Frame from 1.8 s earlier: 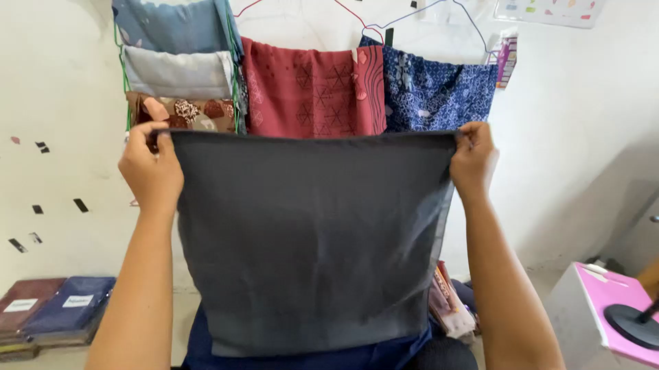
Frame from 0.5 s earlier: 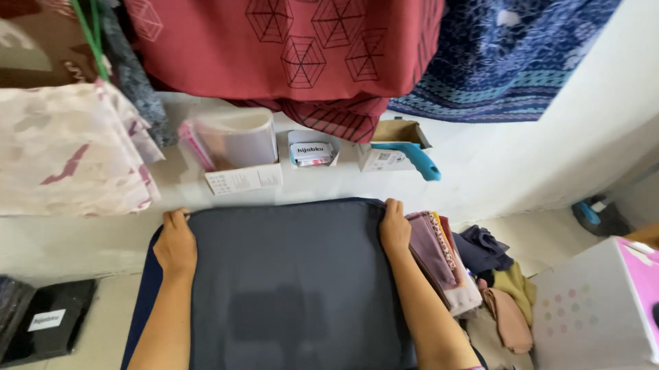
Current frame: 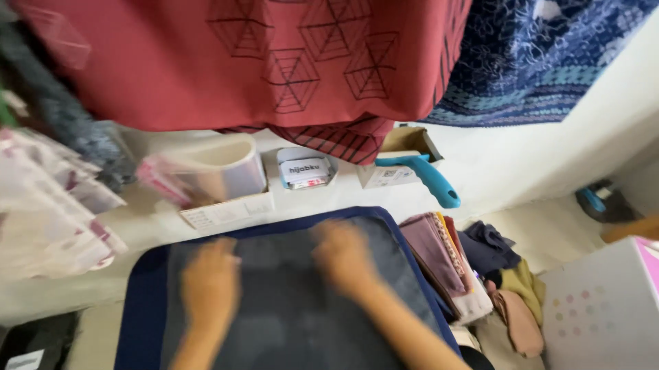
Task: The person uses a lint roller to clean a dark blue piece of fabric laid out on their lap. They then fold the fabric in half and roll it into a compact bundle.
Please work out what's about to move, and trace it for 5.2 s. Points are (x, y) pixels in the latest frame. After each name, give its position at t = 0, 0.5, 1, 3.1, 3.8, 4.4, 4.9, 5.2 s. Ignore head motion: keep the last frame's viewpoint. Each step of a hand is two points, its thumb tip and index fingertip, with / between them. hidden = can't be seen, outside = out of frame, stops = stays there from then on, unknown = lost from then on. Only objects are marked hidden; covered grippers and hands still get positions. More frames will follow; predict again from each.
blue lint roller: (414, 168) (414, 168) (414, 168) (277, 368) (252, 361) (203, 280) (279, 344) (302, 332)
left hand: (228, 259)/(221, 241) (210, 263)/(184, 245) (261, 299)/(251, 272) outside outside outside outside (224, 350)/(204, 323)
right hand: (329, 248)/(324, 242) (348, 233)/(353, 209) (293, 311)/(292, 275) outside outside (215, 310)/(209, 286) outside/(287, 351) (313, 358)/(303, 329)

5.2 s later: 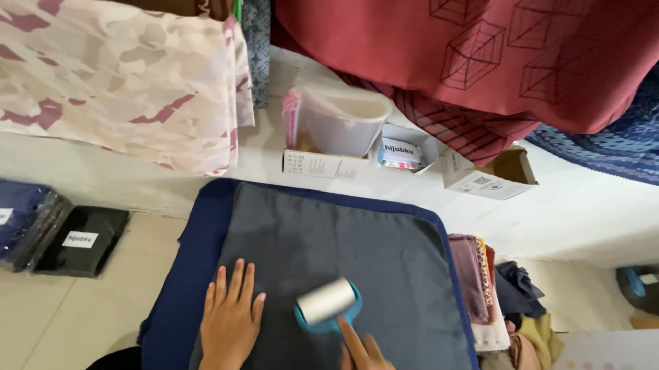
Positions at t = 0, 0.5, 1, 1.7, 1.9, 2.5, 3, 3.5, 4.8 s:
blue lint roller: (329, 307) (289, 211) (359, 339) (358, 305) (375, 349) (344, 223) (390, 353) (369, 218) (431, 356)
left hand: (264, 297)/(252, 266) (260, 299)/(249, 268) (263, 298)/(252, 266) (258, 300)/(246, 268) (258, 299)/(247, 267) (258, 300)/(247, 267) (259, 300)/(247, 267) (257, 298)/(246, 267) (249, 300)/(237, 270)
right hand: (338, 333)/(337, 304) (295, 241)/(296, 220) outside/(369, 332) (375, 342)/(371, 308) outside/(390, 354) (350, 256)/(353, 232) outside/(406, 364) (376, 246)/(380, 227) outside/(448, 369)

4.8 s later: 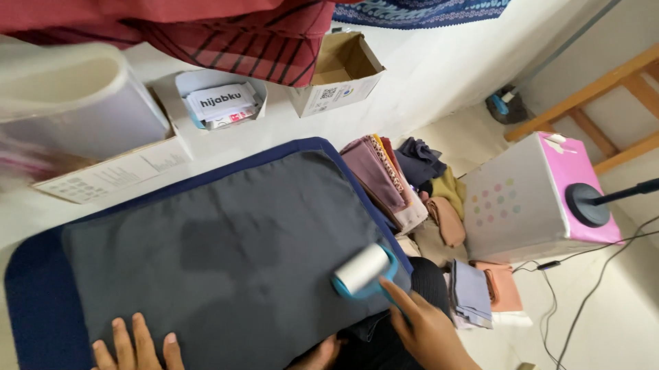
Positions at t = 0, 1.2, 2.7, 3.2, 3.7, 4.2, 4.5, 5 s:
dark gray fabric: (232, 269) (232, 269) (232, 269) (232, 269) (249, 270) (240, 279) (247, 281) (259, 321)
blue lint roller: (367, 273) (397, 275) (347, 70) (365, 82) stops
left hand: (169, 336)/(137, 316) (166, 335)/(135, 318) (171, 324)/(143, 311) (136, 307)/(106, 290) (99, 237)/(75, 237) (75, 235)/(69, 244) (56, 222)/(34, 230) (26, 326)/(32, 320)
right hand: (391, 311)/(382, 277) (423, 310)/(411, 278) (378, 79)/(362, 66) (343, 160)/(347, 142) (317, 158)/(318, 146) (322, 153)/(323, 149) (327, 145)/(328, 139) (376, 178)/(380, 172)

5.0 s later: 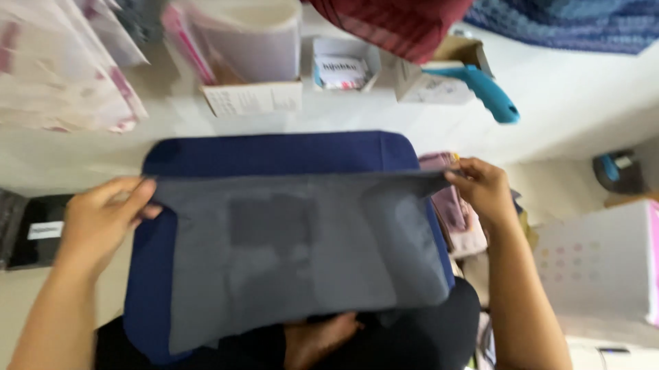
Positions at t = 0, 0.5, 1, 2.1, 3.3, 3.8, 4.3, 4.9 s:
dark gray fabric: (309, 247) (305, 285) (311, 301) (317, 361) (328, 356) (296, 234) (289, 220) (289, 222)
left hand: (151, 187)/(154, 187) (158, 346)/(163, 342) (169, 287)/(174, 273) (87, 277)/(90, 271) (34, 172)/(33, 177) (169, 152)/(163, 154) (164, 161)/(157, 166) (151, 168)/(160, 183)
right hand: (446, 177)/(451, 173) (454, 306)/(451, 303) (438, 252)/(437, 237) (522, 250)/(513, 249) (535, 153)/(530, 154) (398, 141)/(403, 146) (423, 140)/(413, 146) (413, 144)/(402, 157)

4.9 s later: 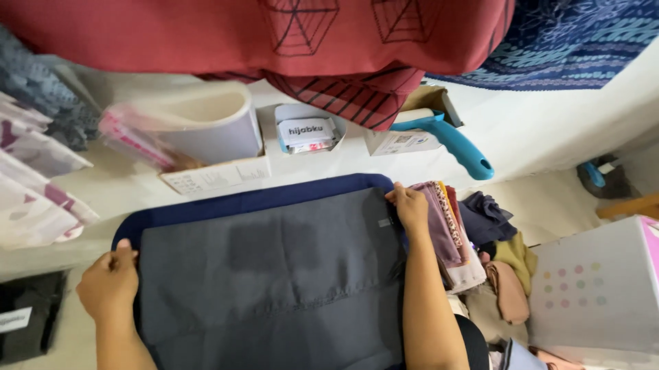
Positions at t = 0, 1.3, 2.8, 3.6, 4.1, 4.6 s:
dark gray fabric: (273, 290) (291, 300) (275, 287) (281, 281) (271, 276) (271, 275)
left hand: (123, 244)/(135, 257) (166, 249)/(157, 249) (147, 229)/(140, 230) stops
right hand: (396, 185)/(387, 197) (378, 199)/(387, 195) (396, 245)/(386, 227) (423, 271)/(420, 264) (392, 265)/(405, 257) (386, 241)/(401, 231)

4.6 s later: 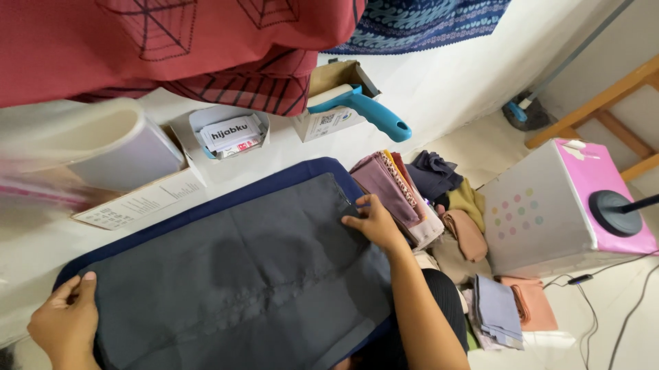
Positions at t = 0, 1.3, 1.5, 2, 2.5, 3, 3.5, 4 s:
dark gray fabric: (242, 283) (254, 289) (256, 287) (263, 292) (253, 300) (260, 295) (257, 288) (273, 291)
left hand: (89, 274)/(81, 278) (85, 267)/(79, 268) (88, 264)/(83, 266) (97, 258)/(90, 264) (146, 262)/(127, 247) (171, 320)/(153, 288) (187, 261)/(169, 239) (161, 277)/(125, 263)
right hand: (345, 219)/(357, 206) (324, 170)/(324, 159) (323, 170)/(323, 159) (324, 166)/(325, 157) (281, 203)/(277, 190) (323, 220)/(323, 191) (260, 224)/(249, 202) (367, 160)/(361, 151)

